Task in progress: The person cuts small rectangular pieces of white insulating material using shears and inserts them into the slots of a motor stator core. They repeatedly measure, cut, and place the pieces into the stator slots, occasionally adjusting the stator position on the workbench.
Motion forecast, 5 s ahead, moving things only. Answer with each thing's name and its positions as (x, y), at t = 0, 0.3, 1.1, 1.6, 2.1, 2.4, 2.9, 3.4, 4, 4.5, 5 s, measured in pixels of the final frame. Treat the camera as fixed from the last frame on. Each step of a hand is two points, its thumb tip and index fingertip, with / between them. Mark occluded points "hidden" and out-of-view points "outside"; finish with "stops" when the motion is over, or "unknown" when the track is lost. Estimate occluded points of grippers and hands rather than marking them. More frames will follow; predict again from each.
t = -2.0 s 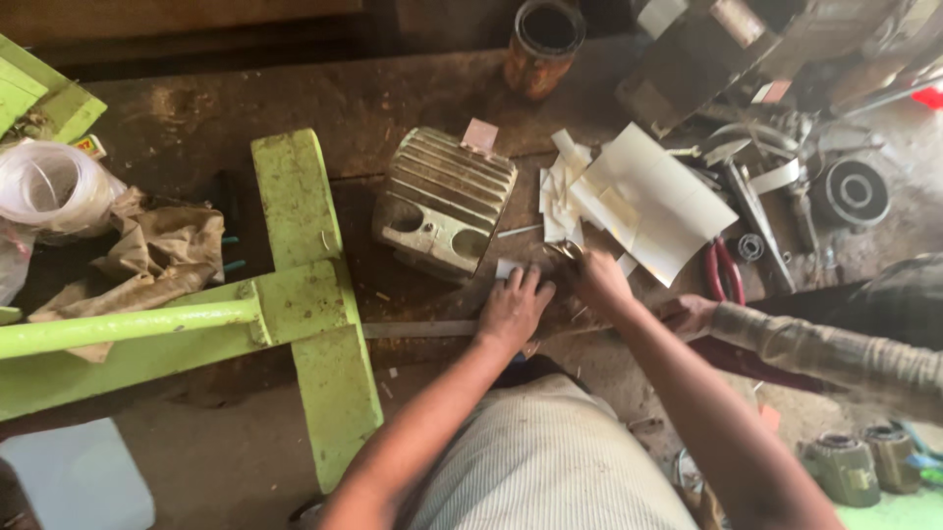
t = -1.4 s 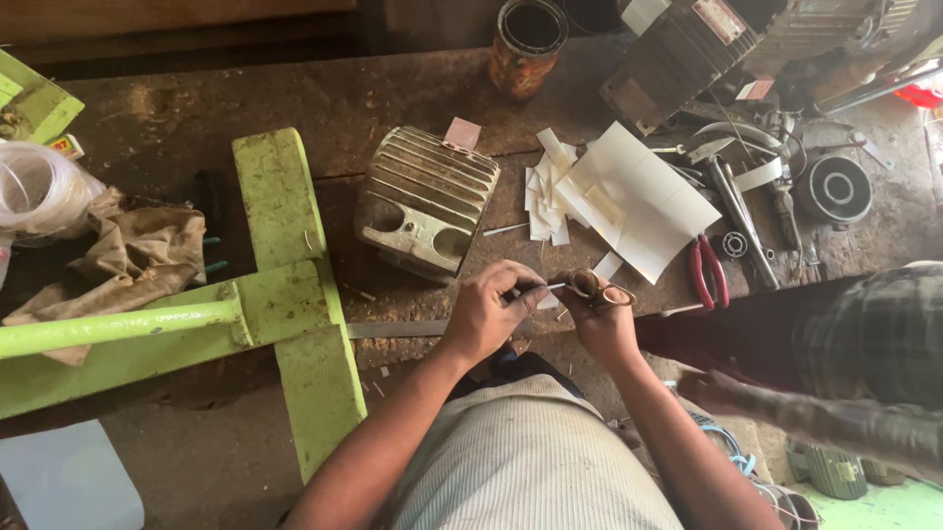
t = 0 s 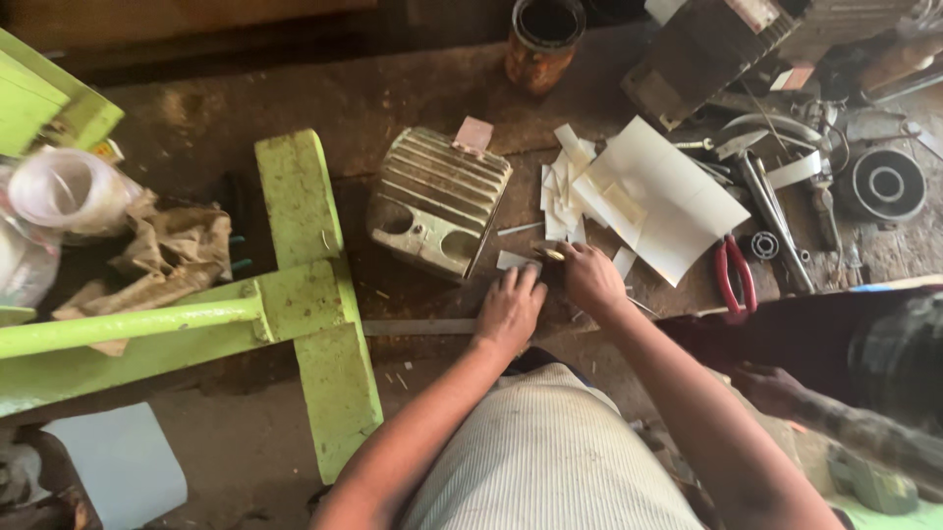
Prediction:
small white insulation piece: (517, 264) (513, 260) (501, 249) (492, 243) (482, 237) hidden hidden hidden hidden hidden hidden
small white insulation piece: hidden hidden hidden hidden hidden hidden hidden (539, 308) (576, 335) (600, 342) (580, 352)
left hand: (535, 299)/(536, 290) (529, 274)/(532, 263) (473, 321)/(460, 312) (457, 325)/(444, 319) (451, 318)/(439, 312) (458, 328)/(446, 324) (470, 340)/(461, 336) (531, 327)/(527, 316) (570, 328)/(575, 313) (605, 325)/(602, 311) (582, 338)/(575, 327)
right hand: (569, 269)/(556, 247) (573, 273)/(592, 231) (484, 242)/(485, 236) (480, 241)/(495, 222) (486, 248)/(490, 238) (479, 244)/(496, 237) (541, 235)/(550, 202) (560, 354)/(547, 340) (592, 342)/(589, 324) (610, 323)/(612, 310) (587, 341)/(584, 328)

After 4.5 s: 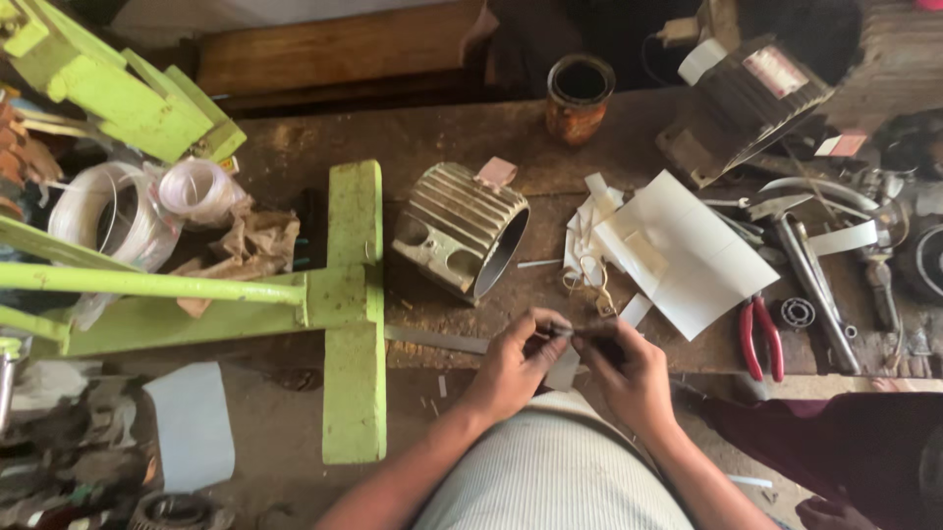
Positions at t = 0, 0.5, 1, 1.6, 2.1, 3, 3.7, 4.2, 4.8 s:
brass-handled shears: (603, 302) (603, 302) (603, 302) (603, 302) (603, 302) (604, 298) (605, 325) (599, 309) (589, 329)
small white insulation piece: (563, 361) (537, 363) (499, 336) (467, 359) (504, 348) (517, 286) (526, 296) (521, 293) (525, 302)
left hand: (566, 343)/(566, 330) (535, 347)/(532, 338) (485, 342)/(482, 304) (468, 343)/(472, 332) (503, 333)/(505, 324) (553, 304)/(551, 303) (530, 335)/(538, 318) (539, 323)/(548, 316) (518, 307)/(516, 300)
right hand: (578, 346)/(582, 334) (549, 356)/(549, 345) (531, 342)/(536, 328) (482, 362)/(481, 346) (522, 339)/(528, 331) (588, 303)/(601, 267) (558, 305)/(556, 291) (567, 293)/(569, 288) (546, 317)/(551, 313)

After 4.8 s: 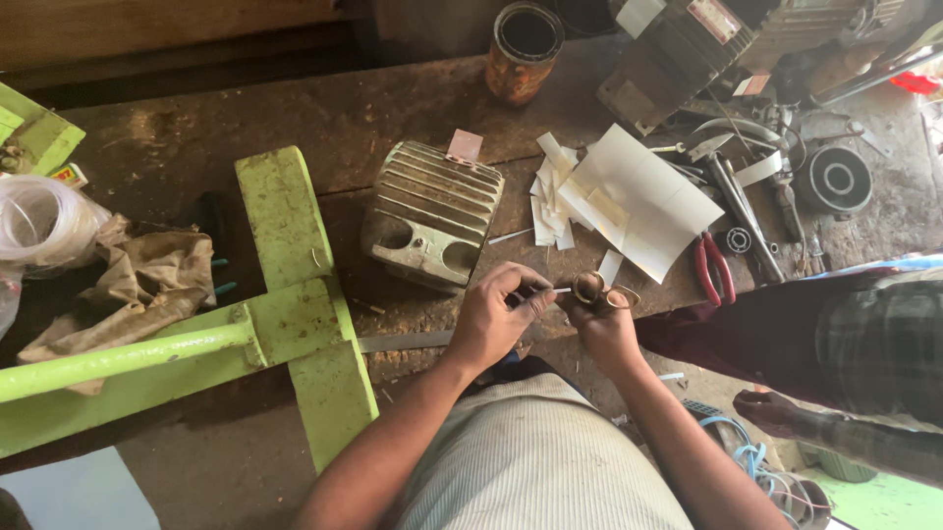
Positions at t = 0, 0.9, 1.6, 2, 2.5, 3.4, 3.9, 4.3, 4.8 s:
brass-handled shears: (597, 299) (580, 308) (583, 268) stops
small white insulation piece: (554, 291) (511, 272) (532, 281) (521, 280) (483, 257) hidden hidden hidden hidden
left hand: (549, 298)/(543, 290) (515, 312)/(524, 290) (521, 283)/(528, 270) (506, 289)/(501, 272) (460, 337)/(450, 330) (344, 257)/(341, 250) (361, 229)/(357, 212) (356, 231)/(339, 213) (470, 326)/(462, 324)
right hand: (558, 298)/(562, 292) (549, 297)/(546, 283) (561, 291)/(571, 252) (523, 293)/(523, 270) (469, 257)/(471, 259) (481, 263)/(484, 249) (472, 251)/(487, 241) (543, 247)/(549, 223) (549, 349)/(532, 327)

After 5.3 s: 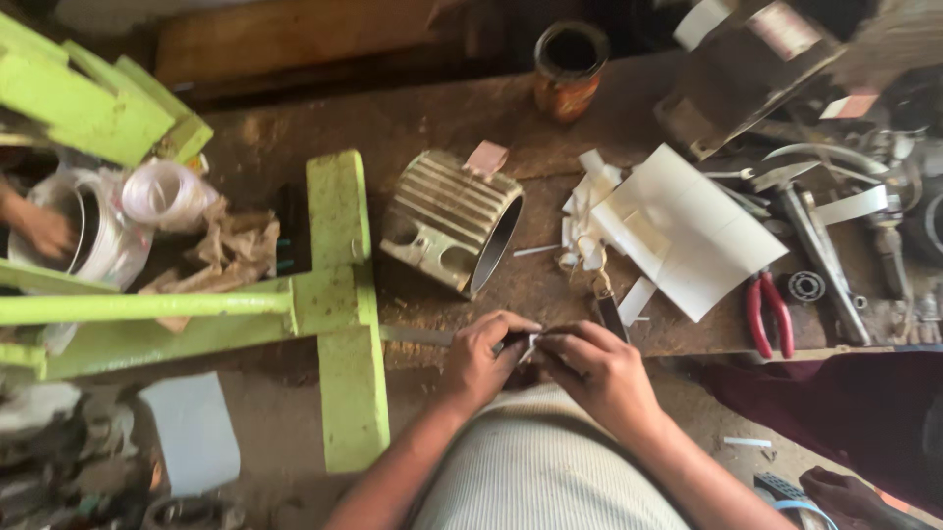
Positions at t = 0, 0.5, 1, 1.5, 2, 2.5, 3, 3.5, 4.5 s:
brass-handled shears: (601, 287) (601, 287) (601, 287) (601, 287) (601, 287) (601, 287) (601, 287) (601, 287) (608, 312)
small white insulation piece: (529, 347) (529, 349) (533, 372) (510, 350) (489, 372) (478, 388) (510, 380) (532, 369) (530, 282)
left hand: (527, 341)/(533, 324) (531, 340)/(535, 323) (522, 345)/(519, 336) (505, 355)/(502, 315) (494, 364)/(499, 348) (482, 373)/(488, 357) (502, 362)/(506, 355) (527, 339)/(527, 335) (538, 321)/(539, 302)
right hand: (545, 362)/(544, 340) (541, 346)/(547, 330) (536, 360)/(544, 349) (523, 365)/(529, 343) (503, 388)/(503, 370) (485, 404)/(489, 386) (523, 375)/(524, 361) (546, 349)/(549, 341) (573, 290)/(577, 276)

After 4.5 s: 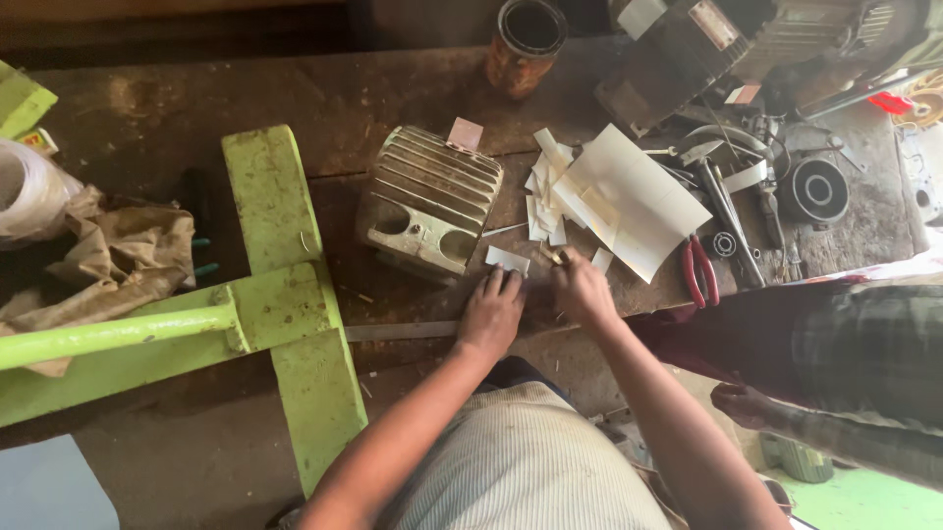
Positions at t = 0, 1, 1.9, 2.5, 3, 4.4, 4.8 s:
brass-handled shears: (582, 284) (566, 310) (574, 301) (578, 300) (581, 262) stops
small white insulation piece: (507, 262) (529, 269) (505, 264) (507, 265) hidden hidden (476, 247)
left hand: (520, 300)/(517, 282) (536, 296)/(544, 295) (519, 305)/(520, 286) (515, 304)/(519, 287) (523, 277)/(527, 267) (395, 296)/(389, 289) (320, 229)/(306, 225)
right hand: (556, 266)/(556, 252) (542, 278)/(533, 286) (540, 281)/(550, 266) (546, 292)/(539, 262) (574, 261)/(591, 232) (466, 245)/(468, 239) (485, 261)/(488, 248)

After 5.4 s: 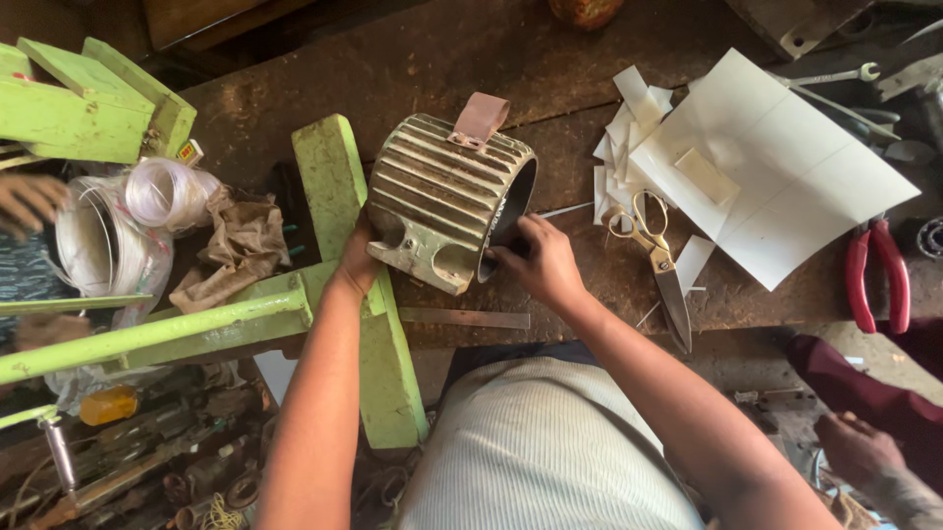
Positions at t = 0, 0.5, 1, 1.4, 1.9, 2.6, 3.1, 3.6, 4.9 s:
ribbed motor stator housing: (451, 200) (451, 200) (437, 215) (454, 203) stops
small white insulation piece: (634, 90) (634, 90) (634, 96) (611, 195) (578, 338) (529, 386) (533, 391) (519, 404) (529, 384)
left hand: (401, 218)/(387, 183) (371, 210)/(368, 190) (492, 274)/(410, 220) (447, 282)/(418, 223) (546, 371)/(537, 335) (492, 411)/(493, 396) (480, 421)/(481, 402) (455, 451)/(458, 432) (501, 407)/(504, 395)
right hand: (493, 251)/(507, 236) (532, 273)/(542, 258) (605, 146)/(642, 93) (566, 202)/(560, 183) (585, 356)/(582, 324) (514, 437)/(505, 418) (509, 412)/(513, 397) (487, 444)/(493, 435) (514, 412)/(519, 401)

